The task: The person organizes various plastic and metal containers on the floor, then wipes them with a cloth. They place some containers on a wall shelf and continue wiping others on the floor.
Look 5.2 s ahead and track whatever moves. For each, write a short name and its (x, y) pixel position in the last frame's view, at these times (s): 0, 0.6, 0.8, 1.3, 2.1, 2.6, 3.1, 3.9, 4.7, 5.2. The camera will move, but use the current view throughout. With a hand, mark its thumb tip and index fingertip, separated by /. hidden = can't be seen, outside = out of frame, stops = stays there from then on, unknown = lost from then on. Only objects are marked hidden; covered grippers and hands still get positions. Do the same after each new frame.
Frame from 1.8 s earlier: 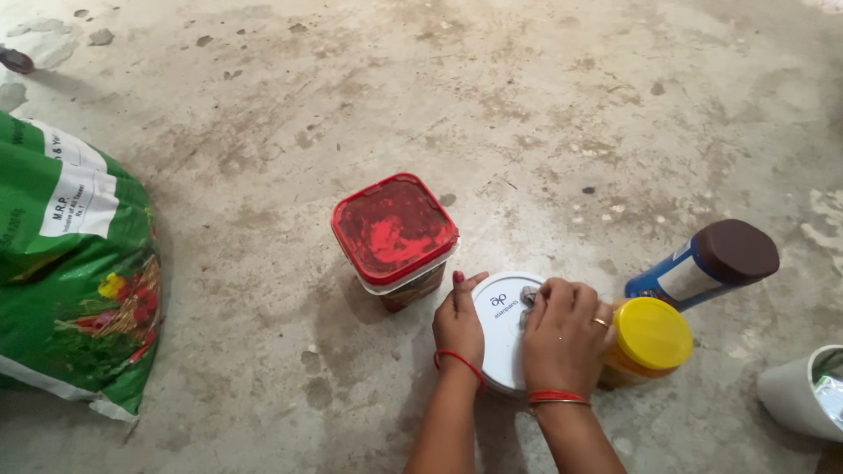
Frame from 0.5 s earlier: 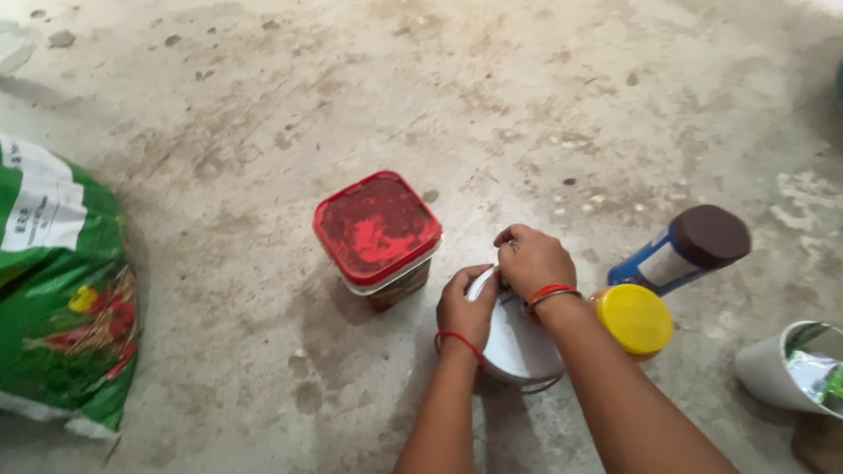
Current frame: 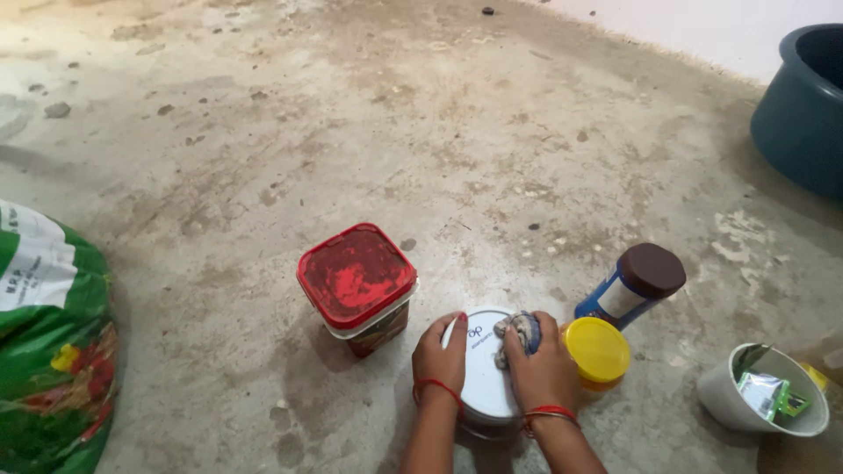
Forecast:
white paint bucket with lid: (489, 370) (495, 407) (496, 400) (495, 406) (501, 413) (496, 412) (503, 409) (507, 401) (502, 407) (521, 399)
blue and grey checked cloth: (518, 334) (506, 339) (534, 360) (498, 328) (509, 350) (528, 360) (536, 372) (522, 373) (532, 396) (525, 386)
left hand: (462, 313)/(457, 313) (485, 331)/(471, 332) (485, 329)/(473, 334) (480, 332)/(476, 335) (488, 339)/(486, 342) (489, 336)/(486, 339) (473, 334)/(488, 338) (481, 329)/(494, 332) (451, 328)/(486, 337) (458, 328)/(487, 340)
right hand: (508, 329)/(537, 313) (498, 324)/(512, 329) (523, 347)/(551, 344) (488, 314)/(499, 320) (498, 362)/(497, 332) (519, 352)/(541, 339) (485, 373)/(488, 338) (519, 420)/(511, 392) (547, 472)/(540, 448) (500, 458)/(492, 427)

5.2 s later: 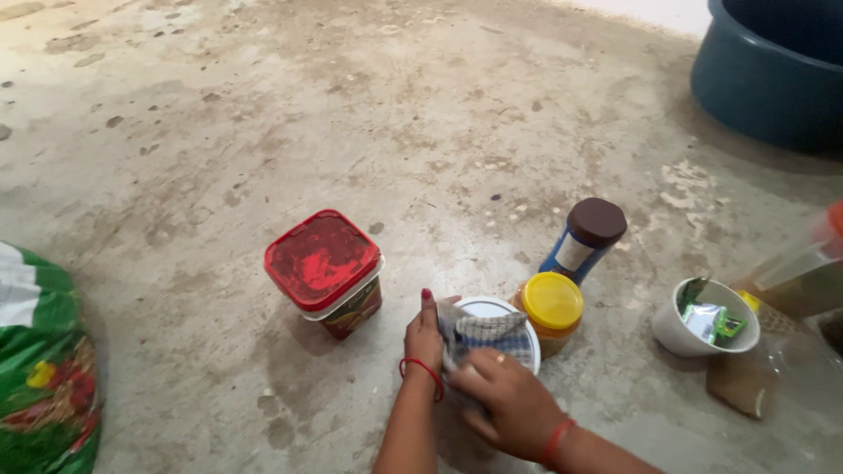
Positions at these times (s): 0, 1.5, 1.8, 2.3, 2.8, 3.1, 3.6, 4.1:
white paint bucket with lid: (489, 353) (478, 362) (468, 336) (473, 328) (478, 337) (454, 338) (477, 355) (468, 347)
blue and grey checked cloth: (485, 336) (524, 307) (519, 275) (508, 271) (512, 277) (465, 295) (507, 272) (492, 277)
left hand: (424, 295)/(455, 304) (493, 337)/(449, 297) (491, 360)/(469, 285) (492, 327)/(490, 279) (496, 370)/(495, 284) (477, 321)/(441, 259) (512, 379)/(502, 302) (500, 374)/(491, 300)
right hand: (467, 402)/(457, 376) (508, 325)/(529, 292) (494, 279)/(529, 264) (493, 270)/(526, 261) (500, 270)/(529, 260) (461, 299)/(485, 279) (495, 272)/(519, 258) (481, 282)/(504, 266)

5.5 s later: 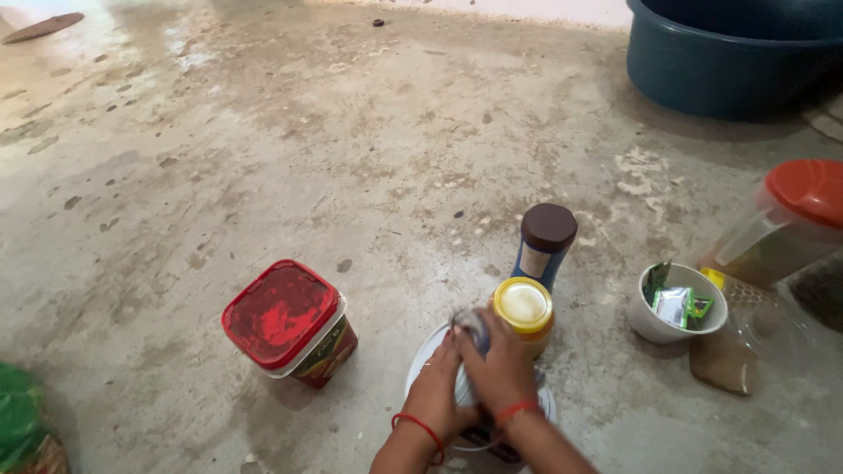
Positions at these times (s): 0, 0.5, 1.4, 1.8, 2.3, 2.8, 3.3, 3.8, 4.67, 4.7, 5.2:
white paint bucket with lid: (474, 392) (478, 403) (449, 369) (447, 371) (446, 378) (449, 386) (451, 387) (448, 381) (445, 374) (446, 374) (455, 402)
blue and grey checked cloth: (470, 328) (490, 320) (467, 323) (483, 333) (490, 339) (509, 356) (468, 329) (487, 340) (477, 326) (472, 328) (488, 369)
left hand: (483, 409)/(455, 334) (467, 438)/(488, 355) (452, 320)/(431, 305) (442, 320)/(422, 309) (446, 328)/(421, 316) (462, 348)/(430, 317) (465, 350)/(430, 320) (445, 338)/(417, 314) (457, 338)/(430, 310) (453, 333)/(426, 308) (446, 376)/(423, 337)
right hand: (459, 333)/(478, 312) (478, 340)/(493, 308) (467, 331)/(471, 307) (487, 336)/(487, 326) (493, 339)/(488, 328) (512, 348)/(514, 346) (473, 322)/(472, 321) (484, 334)/(484, 332) (474, 330)/(470, 327) (469, 336)/(465, 327) (484, 342)/(478, 351)

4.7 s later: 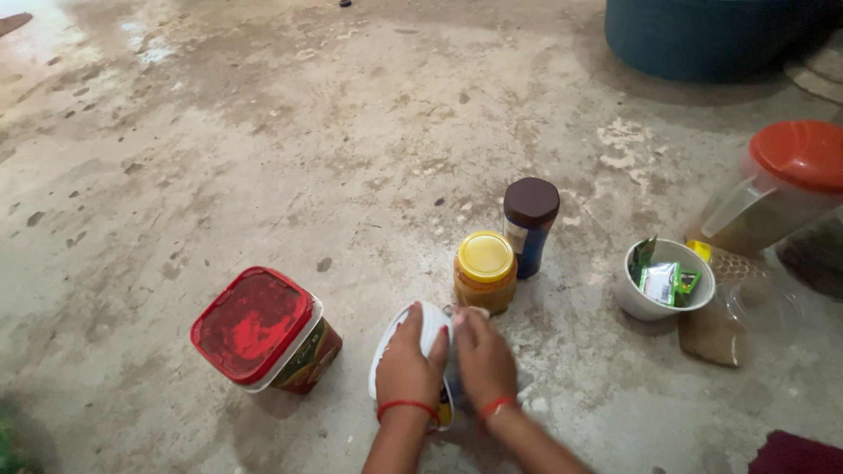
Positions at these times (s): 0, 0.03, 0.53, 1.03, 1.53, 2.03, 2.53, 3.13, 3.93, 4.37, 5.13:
white paint bucket with lid: (435, 371) (436, 371) (447, 400) (452, 372) (464, 375) (452, 376) (445, 379) (456, 380) (467, 378) (462, 387) (461, 392)
blue and grey checked cloth: (466, 317) (461, 320) (482, 358) (495, 321) (506, 329) (475, 315) (467, 318) (487, 319) (511, 318) (480, 321) (487, 326)
left hand: (444, 333)/(415, 305) (440, 328)/(411, 303) (436, 373)/(410, 334) (447, 319)/(421, 309) (487, 327)/(479, 319) (448, 311)/(448, 316) (451, 313)/(449, 319) (474, 317)/(470, 313) (441, 313)/(451, 324) (441, 315)/(459, 331) (427, 323)/(448, 337)
right hand: (463, 322)/(459, 318) (458, 330)/(454, 319) (476, 332)/(471, 340) (499, 313)/(495, 312) (513, 312)/(503, 317) (488, 312)/(476, 304) (481, 308)/(465, 308) (498, 314)/(488, 314) (516, 315)/(517, 314) (486, 311)/(483, 314) (494, 316)/(495, 316)

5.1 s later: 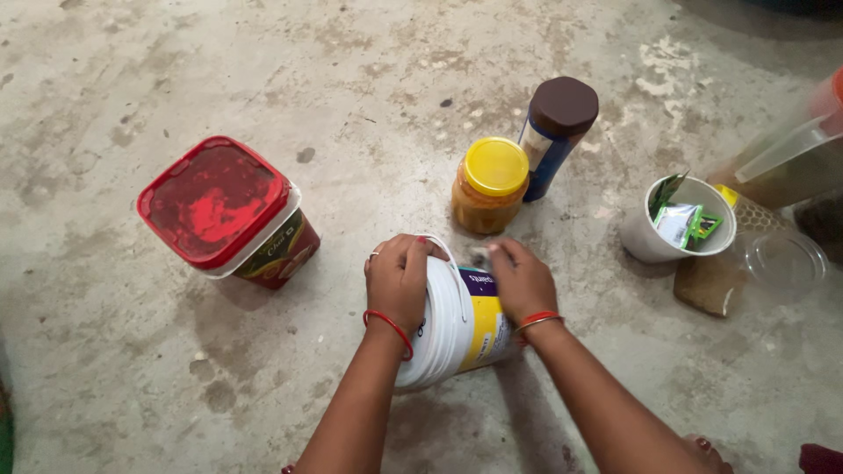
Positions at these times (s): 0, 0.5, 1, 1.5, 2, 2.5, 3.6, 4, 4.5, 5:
white paint bucket with lid: (448, 320) (439, 319) (438, 339) (428, 328) (421, 336) (421, 325) (428, 323) (471, 324) (451, 312) (477, 323)
blue and grey checked cloth: (483, 255) (526, 273) (485, 273) (463, 250) (492, 260) (477, 271) (486, 267) (494, 231) (507, 246) (487, 235)
left hand: (423, 239)/(443, 259) (426, 246)/(442, 257) (386, 253)/(410, 278) (384, 254)/(409, 275) (377, 271)/(395, 279) (352, 268)/(385, 274) (346, 285)/(373, 293) (469, 305)/(457, 290) (382, 285)/(397, 295) (489, 289)/(459, 262)
right hand: (494, 246)/(493, 246) (465, 243)/(462, 239) (492, 256)/(496, 256) (461, 242)/(453, 247) (435, 244)/(436, 248) (502, 255)/(485, 262) (500, 254)/(494, 261) (482, 227)/(502, 225) (504, 246)/(503, 245) (473, 241)/(488, 227)

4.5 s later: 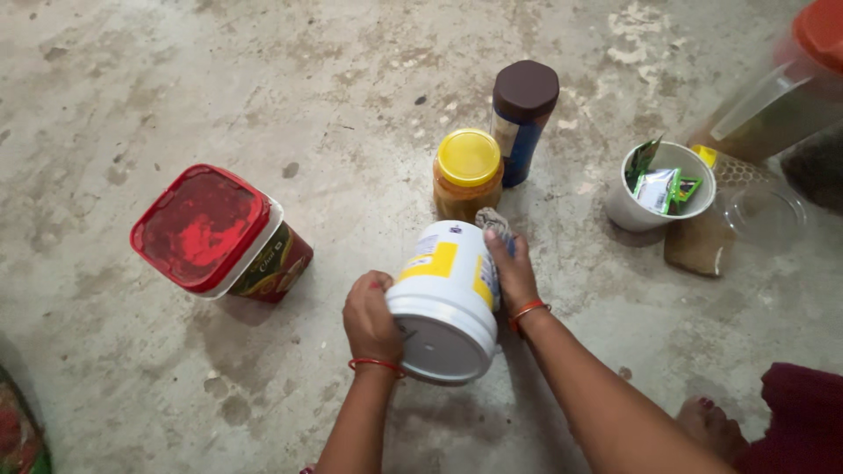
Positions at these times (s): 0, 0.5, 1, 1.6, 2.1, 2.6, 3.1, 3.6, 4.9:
white paint bucket with lid: (444, 302) (466, 310) (458, 302) (449, 273) (464, 264) (468, 263) stops
blue and grey checked cloth: (497, 229) (475, 221) (494, 234) (545, 251) (541, 176) (438, 265) (432, 241) (433, 254) (433, 232)
left hand: (373, 283)/(390, 291) (473, 276)/(442, 253) (448, 258)/(409, 258) (399, 233)/(386, 254) (408, 230)/(415, 224) (407, 234)/(417, 222) (399, 232)/(420, 218) (405, 226)/(426, 217) (403, 229)/(425, 225)
right hand: (493, 231)/(495, 229) (460, 229)/(476, 213) (504, 231)/(483, 233) (540, 221)/(562, 220) (559, 125)/(576, 104) (447, 307)/(430, 283) (432, 256)/(421, 232) (434, 269)/(424, 248) (428, 240)/(425, 222)

